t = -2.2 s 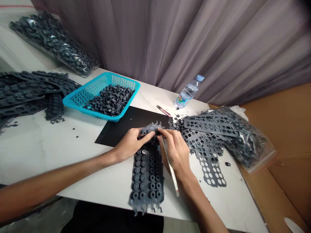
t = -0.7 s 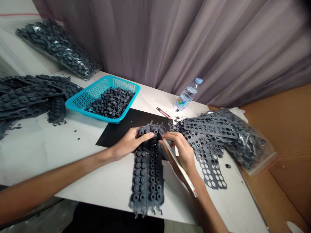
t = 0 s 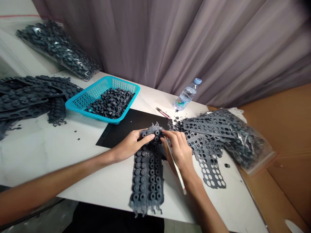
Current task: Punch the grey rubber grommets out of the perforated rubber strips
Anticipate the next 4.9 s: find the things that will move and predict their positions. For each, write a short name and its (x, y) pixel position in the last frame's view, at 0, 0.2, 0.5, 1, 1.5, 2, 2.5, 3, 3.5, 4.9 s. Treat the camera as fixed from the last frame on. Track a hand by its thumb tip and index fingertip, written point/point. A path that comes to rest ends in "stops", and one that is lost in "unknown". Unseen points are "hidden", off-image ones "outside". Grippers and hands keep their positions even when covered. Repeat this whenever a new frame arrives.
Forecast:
thin pale stick tool: (175, 164) (174, 161) (191, 148) (190, 156) (171, 162) (171, 164) (170, 164) (169, 164) (171, 165) (190, 153)
left hand: (156, 135)/(158, 136) (157, 138)/(160, 138) (156, 138)/(156, 142) (156, 133)/(157, 139) (153, 134)/(157, 134) (153, 133)/(154, 142) (154, 134)/(154, 142) (154, 135)/(155, 143) (154, 135)/(150, 145) (152, 131)/(152, 139)
right hand: (163, 140)/(162, 132) (169, 135)/(170, 127) (187, 131)/(188, 130) (179, 134)/(180, 132) (159, 141)/(159, 138) (158, 142)/(155, 138) (157, 142)/(156, 137) (157, 141)/(155, 134) (158, 143)/(157, 138) (180, 132)/(185, 125)

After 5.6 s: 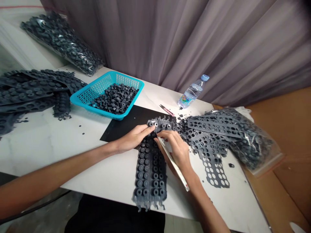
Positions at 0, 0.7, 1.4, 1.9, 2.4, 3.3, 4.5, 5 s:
thin pale stick tool: (173, 162) (170, 163) (183, 154) (168, 155) (169, 145) (168, 146) (174, 143) (166, 147)
left hand: (157, 126)/(148, 135) (158, 129)/(158, 137) (153, 122)/(158, 124) (154, 130)/(159, 124) (154, 127)/(158, 125) (155, 128)/(158, 125) (151, 125)/(155, 128) (151, 124)/(154, 130)
right hand: (158, 141)/(158, 136) (161, 136)/(160, 129) (171, 133)/(173, 132) (156, 137)/(156, 134) (154, 129)/(155, 128) (154, 131)/(155, 130) (165, 125)/(165, 122) (153, 132)/(152, 129)

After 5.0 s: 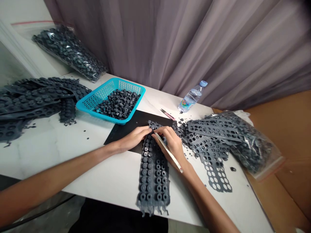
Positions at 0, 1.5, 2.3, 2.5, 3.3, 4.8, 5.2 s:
thin pale stick tool: (168, 151) (170, 156) (167, 154) (181, 142) (168, 153) (173, 154) (173, 155)
right hand: (155, 137)/(154, 133) (154, 140)/(155, 137) (159, 133)/(157, 128) (177, 126)/(177, 123) (155, 137)/(157, 134) (158, 138)/(159, 136) (157, 140)/(157, 137)

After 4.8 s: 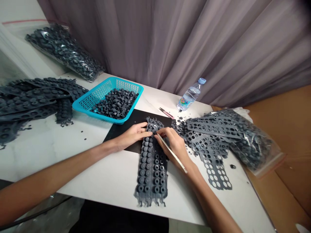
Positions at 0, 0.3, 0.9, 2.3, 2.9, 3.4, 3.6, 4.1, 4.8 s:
thin pale stick tool: (172, 153) (172, 154) (168, 154) (170, 152) (170, 152) (168, 155) (172, 144) (172, 151) (167, 152)
left hand: (154, 132)/(156, 128) (153, 132)/(155, 127) (153, 133)/(157, 128) (154, 133)/(155, 133) (154, 134)/(156, 132) (154, 135)/(157, 132) (155, 135)/(158, 134) (151, 131)/(154, 135) (153, 131)/(154, 135)
right hand: (157, 138)/(158, 135) (155, 139)/(156, 136) (155, 137)/(155, 131) (154, 138)/(155, 136) (155, 138)/(156, 134) (155, 135)/(155, 130) (168, 126)/(168, 122) (158, 134)/(159, 132) (153, 136)/(153, 131)

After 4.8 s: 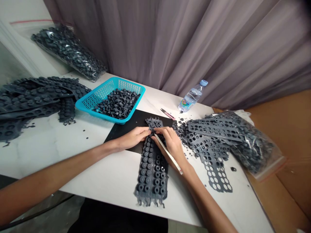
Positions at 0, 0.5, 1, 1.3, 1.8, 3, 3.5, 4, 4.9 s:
thin pale stick tool: (168, 153) (165, 155) (185, 143) (171, 154) (171, 156) (172, 153) (168, 154) (166, 156) (168, 153)
left hand: (154, 132)/(155, 136) (155, 132)/(155, 138) (153, 129)/(155, 135) (151, 128)/(153, 129) (153, 136)/(159, 130) (151, 133)/(157, 133) (152, 132)/(156, 134) (153, 132)/(157, 133) (153, 131)/(158, 133)
right hand: (154, 137)/(154, 131) (155, 134)/(155, 129) (179, 128)/(179, 123) (159, 137)/(159, 134) (155, 140)/(157, 139) (159, 136)/(159, 134) (153, 139)/(154, 137) (153, 137)/(152, 132) (153, 138)/(155, 138)

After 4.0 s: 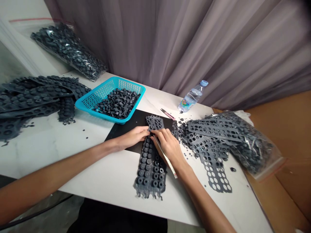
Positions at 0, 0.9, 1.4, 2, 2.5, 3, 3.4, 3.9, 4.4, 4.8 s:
thin pale stick tool: (166, 156) (168, 154) (166, 155) (167, 154) (169, 153) (169, 153) (167, 153) (165, 157) (179, 144) (179, 147)
left hand: (153, 132)/(157, 133) (153, 131)/(158, 133) (152, 132)/(156, 134) (153, 133)/(155, 136) (153, 133)/(155, 135) (153, 133)/(155, 136) (153, 133)/(155, 136) (153, 133)/(152, 137) (153, 134)/(154, 137) (150, 131)/(154, 130)
right hand: (152, 137)/(152, 132) (153, 138)/(155, 138) (154, 136)/(153, 130) (153, 139)/(154, 138) (155, 138)/(155, 138) (154, 139)/(156, 138) (154, 138)/(155, 134) (154, 136)/(153, 131) (174, 128)/(175, 126) (170, 130)/(172, 125)

